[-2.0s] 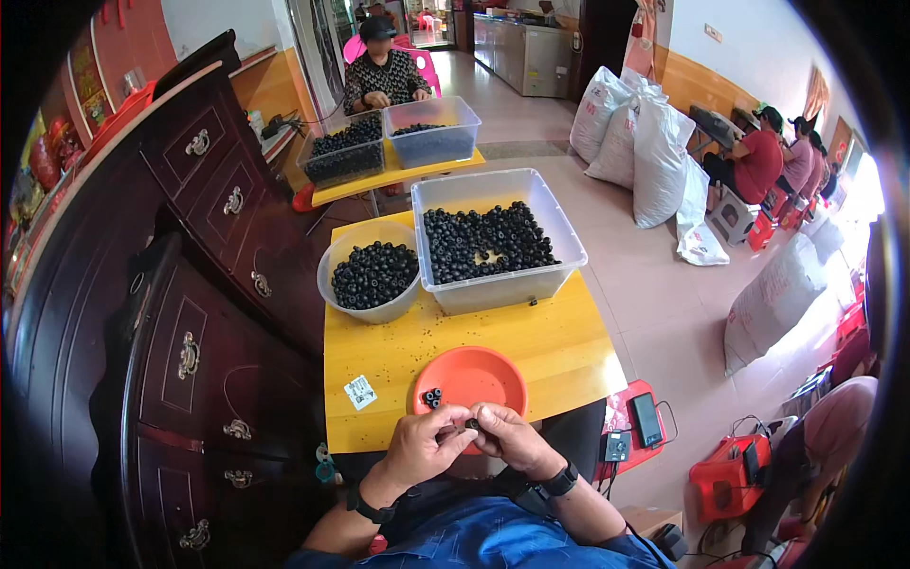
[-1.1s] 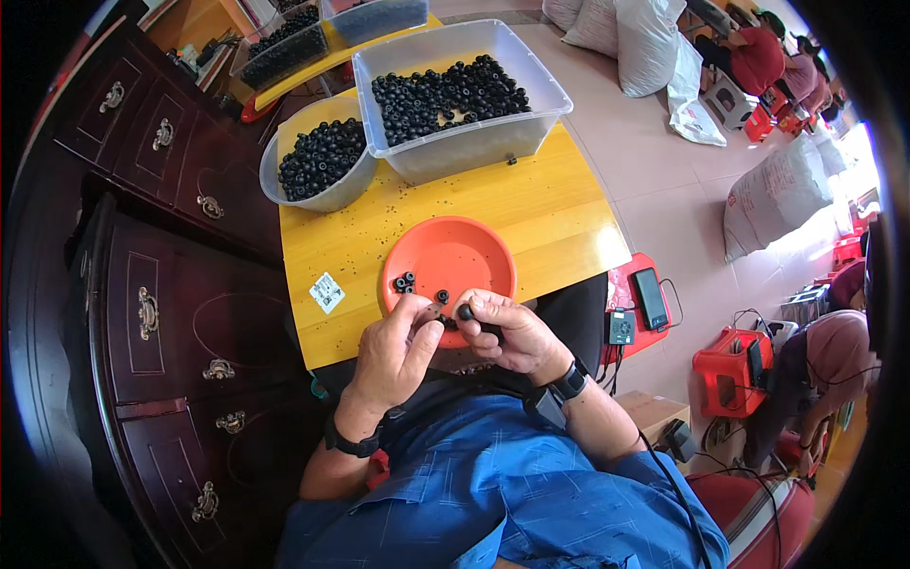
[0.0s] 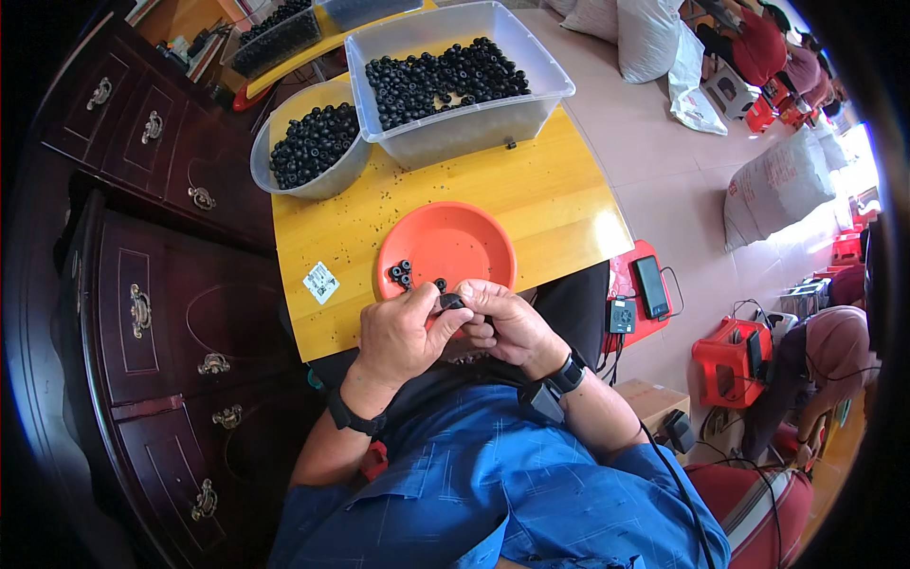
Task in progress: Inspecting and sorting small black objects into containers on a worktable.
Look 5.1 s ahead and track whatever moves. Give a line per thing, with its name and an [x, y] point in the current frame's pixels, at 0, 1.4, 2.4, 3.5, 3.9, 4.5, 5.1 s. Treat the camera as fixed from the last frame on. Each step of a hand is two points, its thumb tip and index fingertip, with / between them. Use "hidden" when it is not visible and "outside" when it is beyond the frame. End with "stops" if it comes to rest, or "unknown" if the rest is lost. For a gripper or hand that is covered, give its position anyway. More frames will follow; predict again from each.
small metal trimming blade: [446, 302] [446, 291] hidden [410, 334] [443, 296] [454, 293] hidden
small black rubber ring: hidden hidden [444, 297] [437, 301] [459, 298] [464, 292] [465, 286]
left hand: [470, 312]/[433, 310] [449, 302]/[447, 269] [447, 314]/[434, 301] [433, 312]/[427, 308] [469, 316]/[436, 305] [479, 303]/[443, 300] [468, 298]/[464, 277]
right hand: [466, 284]/[457, 301] [480, 258]/[448, 262] [451, 281]/[435, 281] [451, 295]/[443, 293] [475, 289]/[460, 287] [484, 282]/[469, 285] [483, 276]/[475, 286]

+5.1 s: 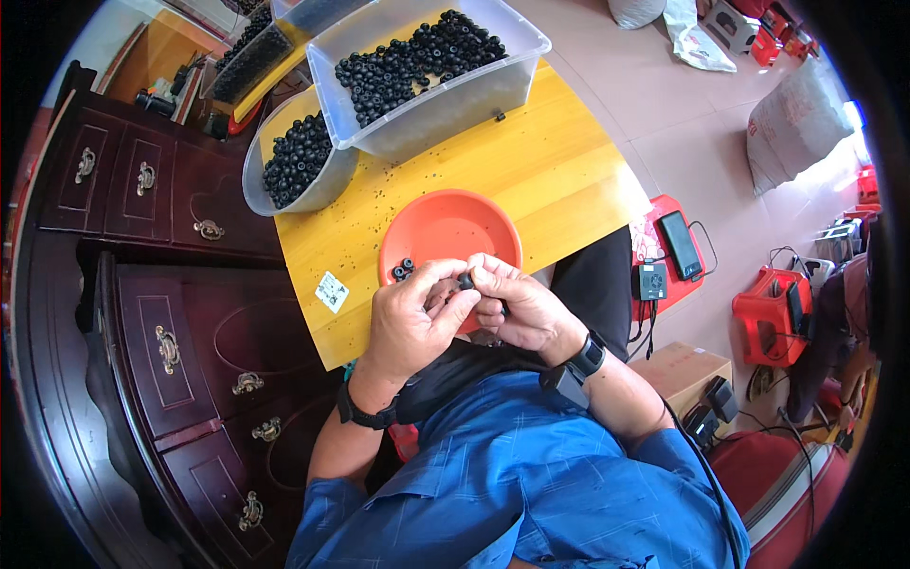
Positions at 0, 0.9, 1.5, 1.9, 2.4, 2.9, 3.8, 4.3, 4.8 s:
small metal trimming blade: hidden hidden hidden hidden [433, 336] [441, 297] [439, 304] hidden hidden
small black rubber ring: hidden hidden [459, 282] [449, 290] [451, 290] [457, 300] [451, 298] [439, 297] hidden
small black rubber ring: hidden hidden [497, 295] hidden hidden hidden hidden [481, 310] [470, 281]
left hand: [470, 294]/[461, 272] [471, 292]/[469, 266] [459, 293]/[456, 280] [449, 299]/[439, 299] [452, 300]/[444, 296] [469, 315]/[436, 301] [468, 310]/[439, 301] [447, 303]/[436, 288] [416, 274]/[402, 250]
right hand: [483, 267]/[477, 279] [488, 241]/[455, 249] [486, 255]/[460, 258] [463, 284]/[450, 277] [467, 283]/[451, 279] [472, 284]/[454, 290] [466, 276]/[455, 287] [461, 279]/[455, 286] [488, 249]/[456, 253]

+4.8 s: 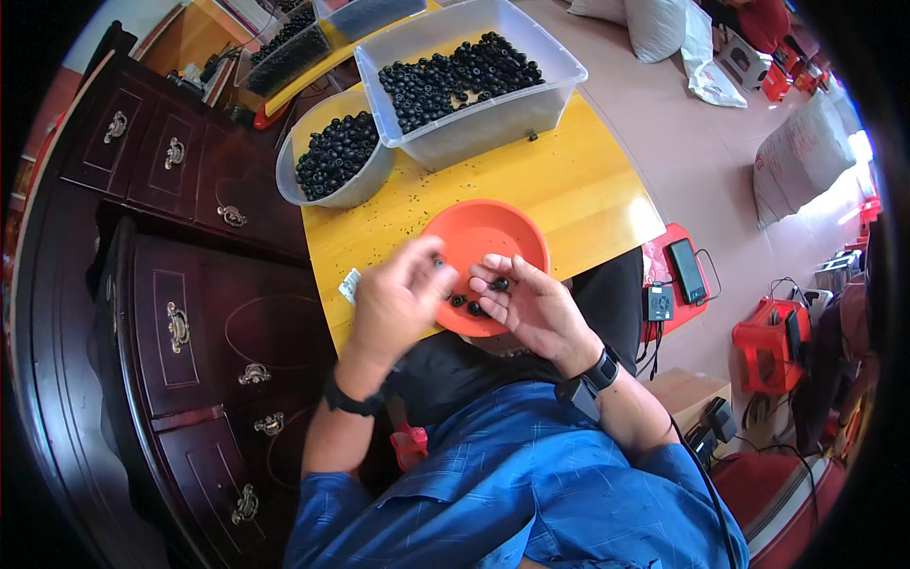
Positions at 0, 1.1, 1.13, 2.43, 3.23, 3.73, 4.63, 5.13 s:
small metal trimming blade: hidden hidden hidden [477, 284] [479, 287] [438, 263] [412, 281] [413, 280]
left hand: [452, 272]/[441, 247] [486, 294]/[480, 269] [486, 293]/[479, 269] [503, 299]/[470, 290] [499, 297]/[472, 296] [449, 280]/[436, 271] [423, 292]/[402, 270] [423, 291]/[406, 267]
right hand: [519, 256]/[488, 257] [501, 274]/[485, 272] [501, 274]/[486, 272] [502, 278]/[492, 281] [504, 276]/[495, 278] [498, 280]/[490, 273] [460, 341]/[449, 305] [463, 339]/[478, 323]

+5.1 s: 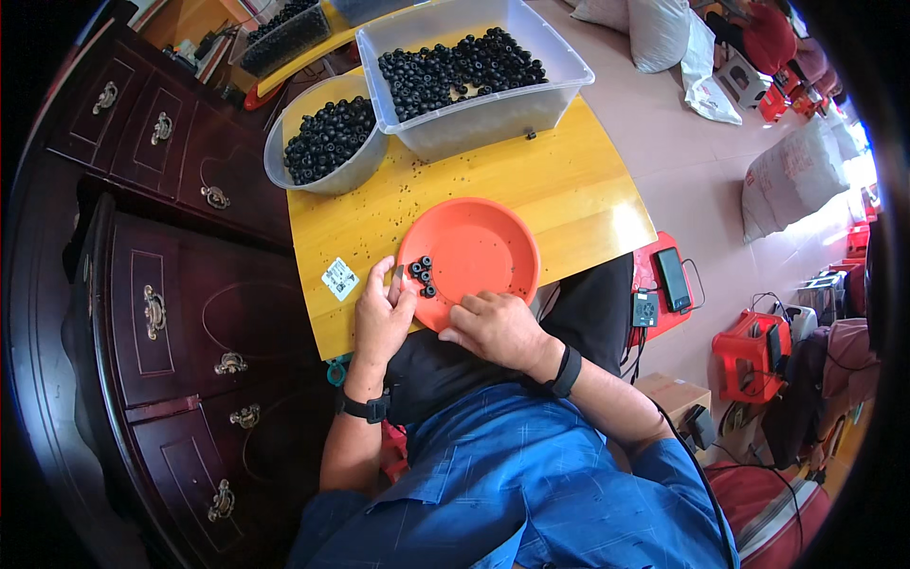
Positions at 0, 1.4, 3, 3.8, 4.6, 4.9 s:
small metal trimming blade: [398, 273] hidden [448, 265] [474, 280] [377, 204] [341, 177]
small black rubber ring: hidden [473, 292] [487, 264] [482, 284] [476, 284] hidden
left hand: [408, 285]/[392, 259] [474, 303]/[471, 281] [455, 286]/[442, 288] [497, 294]/[460, 293] [483, 294]/[476, 276] [363, 188]/[336, 166]
right hand: [448, 335]/[464, 320] [484, 270]/[470, 292] [502, 258]/[496, 261] [497, 269]/[492, 275] [488, 271]/[483, 277] [505, 264]/[483, 267]

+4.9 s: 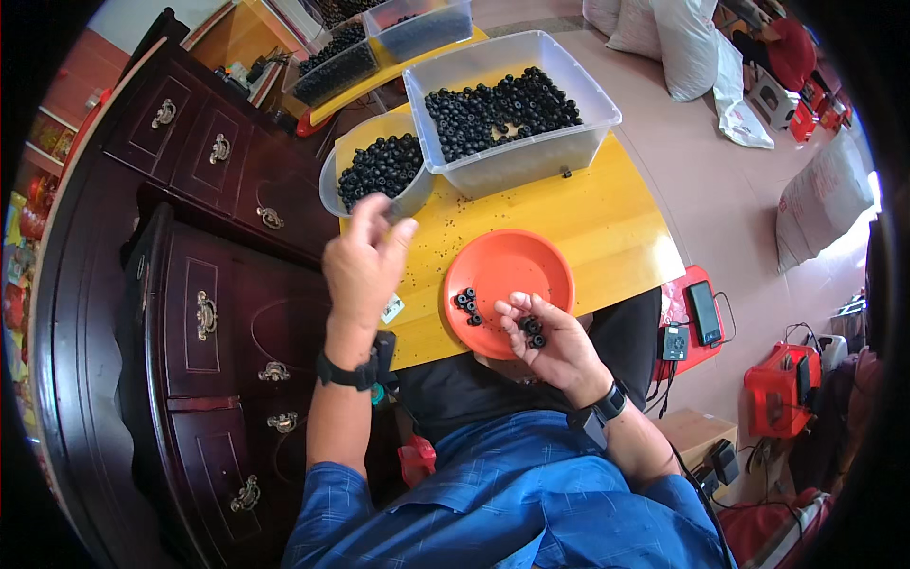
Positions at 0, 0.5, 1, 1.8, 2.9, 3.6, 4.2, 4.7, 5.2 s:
small metal trimming blade: [390, 212] [516, 331] [431, 308] [464, 324] [486, 332] [470, 312] [457, 296] hidden hidden
small black rubber ring: hidden hidden hidden [504, 337] [503, 332] [500, 327] [464, 292] hidden hidden
left hand: [409, 223]/[385, 202] [519, 337]/[513, 312] [437, 316]/[436, 296] [499, 329]/[506, 321] [515, 345]/[482, 335] [515, 340]/[481, 345] [464, 307]/[450, 302] [510, 336]/[503, 318] [510, 322]/[506, 309]
right hand: [537, 296]/[517, 298] [523, 302]/[500, 295] [522, 305]/[510, 299] [517, 328]/[507, 332] [520, 327]/[506, 326] [517, 319]/[507, 319] [519, 312]/[505, 306] [526, 305]/[501, 298] [526, 306]/[499, 300]

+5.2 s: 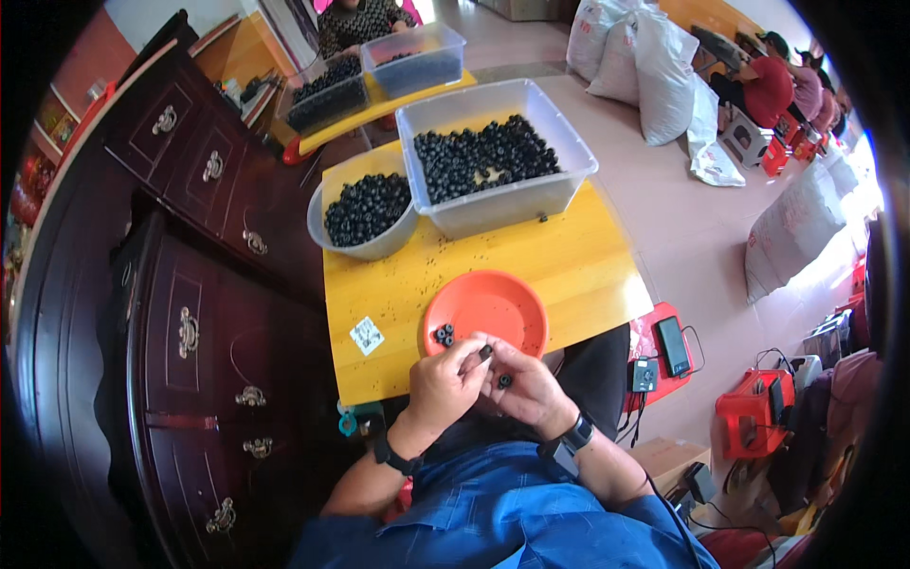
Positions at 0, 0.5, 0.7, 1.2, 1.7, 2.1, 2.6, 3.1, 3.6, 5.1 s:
left hand: [488, 358]/[485, 346] [486, 358]/[487, 343] [491, 358]/[489, 344] [495, 364]/[470, 356] [500, 369]/[469, 366] [501, 368]/[469, 367] [501, 366]/[467, 362] [500, 364]/[471, 362] [497, 370]/[468, 362] [509, 379]/[508, 358]
right hand: [503, 343]/[478, 337] [498, 341]/[483, 346] [501, 345]/[489, 351] [506, 333]/[495, 337] [502, 342]/[493, 350] [499, 344]/[494, 351] [502, 342]/[494, 349] [499, 343]/[493, 351] [496, 348]/[492, 357] [506, 330]/[487, 332]

